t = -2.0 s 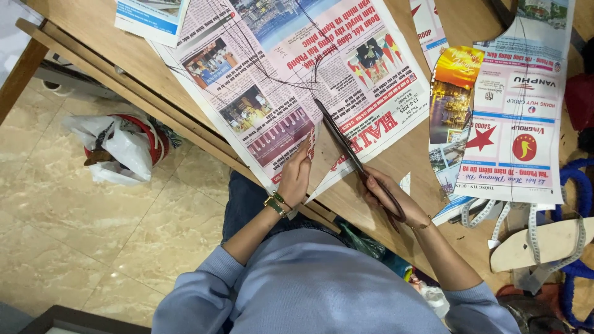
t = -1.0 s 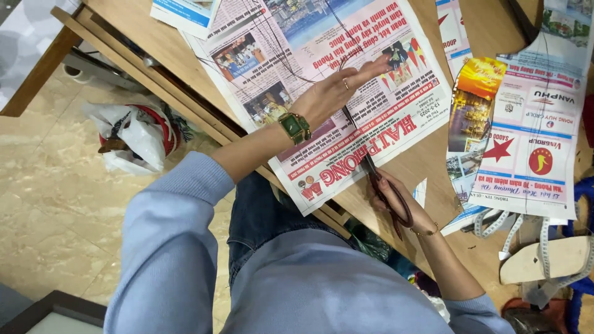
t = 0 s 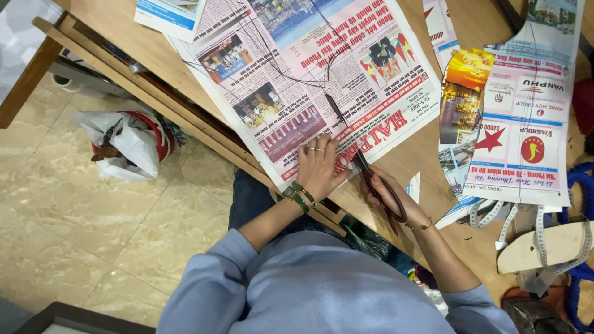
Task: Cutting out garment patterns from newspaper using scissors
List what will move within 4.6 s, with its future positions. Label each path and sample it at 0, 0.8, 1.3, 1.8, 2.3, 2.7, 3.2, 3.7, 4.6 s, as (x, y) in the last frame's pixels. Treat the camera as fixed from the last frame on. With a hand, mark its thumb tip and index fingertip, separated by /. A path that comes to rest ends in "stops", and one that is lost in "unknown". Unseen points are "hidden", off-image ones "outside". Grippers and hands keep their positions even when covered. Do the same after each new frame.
large tailor's scissors: (363, 164) (359, 159) (356, 158) (354, 159) (351, 175) (335, 152) (329, 149) (333, 149) (326, 136)
newspaper sheet with drawn pattern: (302, 60) (305, 55) (304, 53) (305, 51) (310, 45) (306, 42) (302, 41) (299, 40) (303, 30)
left hand: (348, 170)/(337, 143) (306, 155)/(303, 150) (282, 141)/(286, 133) (276, 134)/(282, 131) (250, 90)/(258, 91) (251, 94)/(254, 99) (251, 93)/(253, 99) (249, 87)/(247, 94) (246, 56)/(242, 59)
right hand: (372, 173)/(358, 164) (365, 167)/(353, 159) (361, 167)/(349, 156) (359, 170)/(348, 158) (371, 189)/(338, 196) (345, 151)/(316, 164) (334, 158)/(321, 146) (338, 158)/(324, 147) (331, 149)/(314, 142)

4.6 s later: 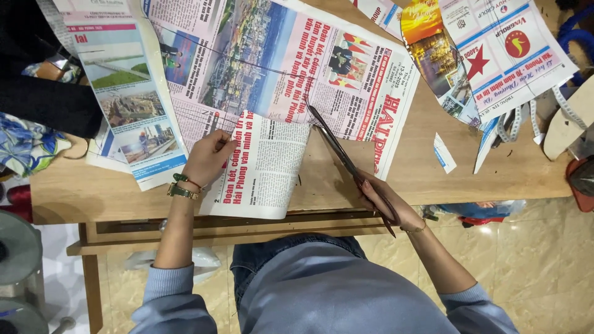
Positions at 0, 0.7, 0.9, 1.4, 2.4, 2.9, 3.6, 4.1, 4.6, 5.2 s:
large tailor's scissors: (351, 168) (344, 170) (343, 171) (337, 174) (316, 168) (308, 159) (301, 155) (298, 150) (290, 132) (315, 88)
newspaper sheet with drawn pattern: (265, 88) (262, 83) (262, 85) (262, 82) (267, 84) (267, 84) (266, 86) (269, 91) (265, 61) (249, 71)
left hand: (237, 144)/(234, 147) (229, 135)/(229, 142) (227, 133)/(228, 140) (220, 105)/(215, 104) (209, 90)/(206, 93) (205, 89)/(204, 93) (202, 86)/(202, 90) (207, 92)/(207, 94) (163, 100)/(199, 100) outside
right hand: (364, 179)/(343, 177) (357, 179)/(336, 174) (355, 178)/(335, 173) (348, 177)/(332, 171) (320, 176)/(312, 173) (312, 166)/(297, 162) (301, 160)/(287, 164) (299, 154)/(283, 160) (304, 136)/(288, 148) (327, 82)/(316, 90)

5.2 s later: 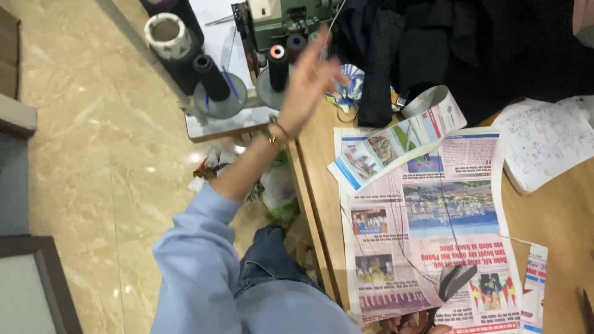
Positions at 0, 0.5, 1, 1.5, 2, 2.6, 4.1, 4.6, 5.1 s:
large tailor's scissors: (440, 299) outside outside outside outside outside outside outside (483, 328)
newspaper sheet with drawn pattern: (427, 234) (429, 244) (427, 258) (429, 261) (426, 260) (424, 259) (427, 256) (430, 259) (434, 261)
left hand: (338, 64)/(324, 27) (421, 283)/(434, 255) (421, 301)/(434, 274) (442, 328)/(444, 285) (429, 302)/(446, 293) (425, 301)/(441, 290) (422, 304)/(436, 292) (425, 304)/(439, 293) (428, 307)/(443, 297)
right hand: (453, 310)/(437, 299) outside/(456, 328) outside outside outside outside outside outside outside/(479, 323)

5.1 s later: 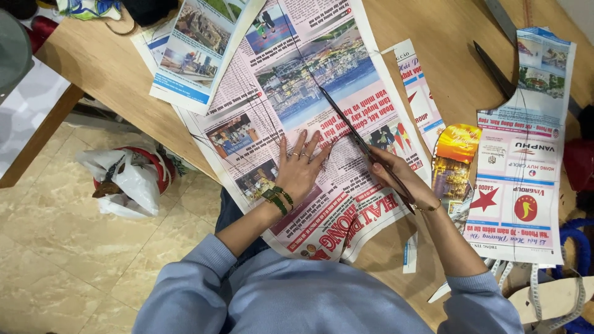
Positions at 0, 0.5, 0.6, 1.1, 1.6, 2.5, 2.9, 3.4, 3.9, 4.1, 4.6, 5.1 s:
large tailor's scissors: (366, 150) (350, 130) (349, 130) (339, 117) (332, 111) (319, 95) (315, 91) (322, 105) (328, 107) (326, 108) (325, 102) (316, 87)
newspaper sheet with drawn pattern: (309, 119) (304, 115) (303, 114) (301, 113) (302, 114) (299, 115) (299, 117) (305, 135) (297, 137) (297, 137) (291, 124) (285, 114)
long curled newspaper strip with blue border: (202, 39) (202, 39) (202, 39) (202, 39) (202, 39) (202, 39) (202, 39) (202, 39) (190, 11) outside outside outside
left hand: (320, 166)/(329, 147) (322, 168)/(331, 147) (321, 169)/(331, 148) (325, 169)/(334, 148) (326, 171)/(334, 152) (328, 171)/(337, 152) (329, 173)/(339, 153) (355, 188)/(357, 161) (241, 61)/(241, 30) (209, 25)/outside (271, 51)/(266, 25) (266, 43)/(267, 20)
right hand: (372, 162)/(366, 147) (357, 143)/(350, 132) (355, 143)/(347, 131) (346, 126)/(340, 118) (335, 116)/(332, 109) (318, 101)/(317, 92) (319, 95)/(320, 92) (317, 105)/(311, 97) (332, 114)/(331, 103) (336, 114)/(327, 102) (330, 111)/(330, 100) (319, 96)/(322, 87)

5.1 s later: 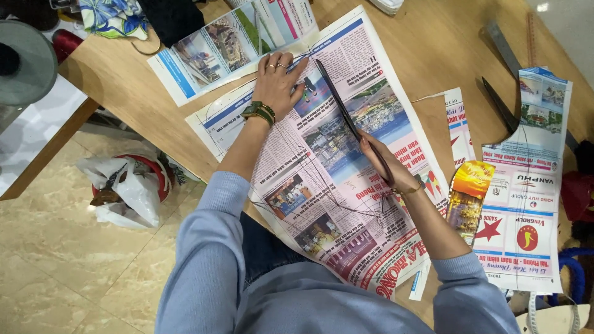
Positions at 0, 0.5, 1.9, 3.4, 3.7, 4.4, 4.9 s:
large tailor's scissors: (355, 131) (352, 127) (344, 113) (335, 249) (329, 245) (330, 273) (323, 284)
newspaper sheet with drawn pattern: (327, 158) (327, 158) (327, 156) (389, 83) (390, 85) (402, 99) (399, 95)
left hand: (303, 82)/(305, 60) (303, 81)/(306, 58) (308, 82)/(300, 48) (331, 67)/(321, 62) (333, 93)/(326, 67) (334, 238)/(345, 238) (324, 170)/(352, 166)
right hand: (362, 143)/(356, 128) (356, 142)/(352, 126) (349, 127)/(343, 111) (329, 273)/(330, 246) (329, 273)/(327, 244) (337, 300)/(328, 271) (325, 313)/(317, 279)

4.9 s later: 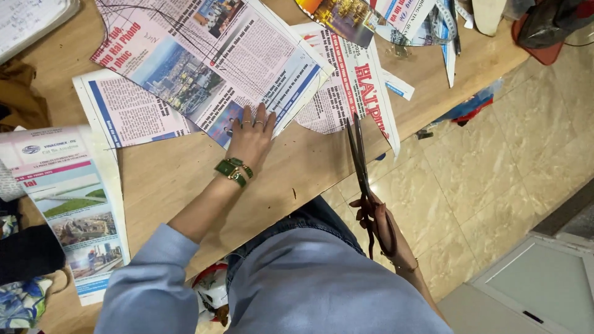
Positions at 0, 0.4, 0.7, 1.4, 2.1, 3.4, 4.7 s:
large tailor's scissors: (365, 187) (366, 185) (366, 181) (370, 164) (371, 157) (379, 148) (397, 141)
newspaper sheet with drawn pattern: (204, 54) (206, 52) (206, 47) (243, 50) (249, 79) (241, 78) (254, 68)
left hand: (268, 142)/(271, 114) (265, 145)/(267, 120) (258, 148)/(268, 121) (314, 149)/(324, 130) (334, 153)/(337, 142) (334, 153)/(333, 145) (336, 153)/(340, 142)
right hand: (385, 202)/(361, 186) (387, 199)/(364, 181) (390, 204)/(367, 181) (394, 175)/(361, 166) (388, 169)/(362, 161) (382, 159)/(374, 146) (410, 148)/(389, 139)

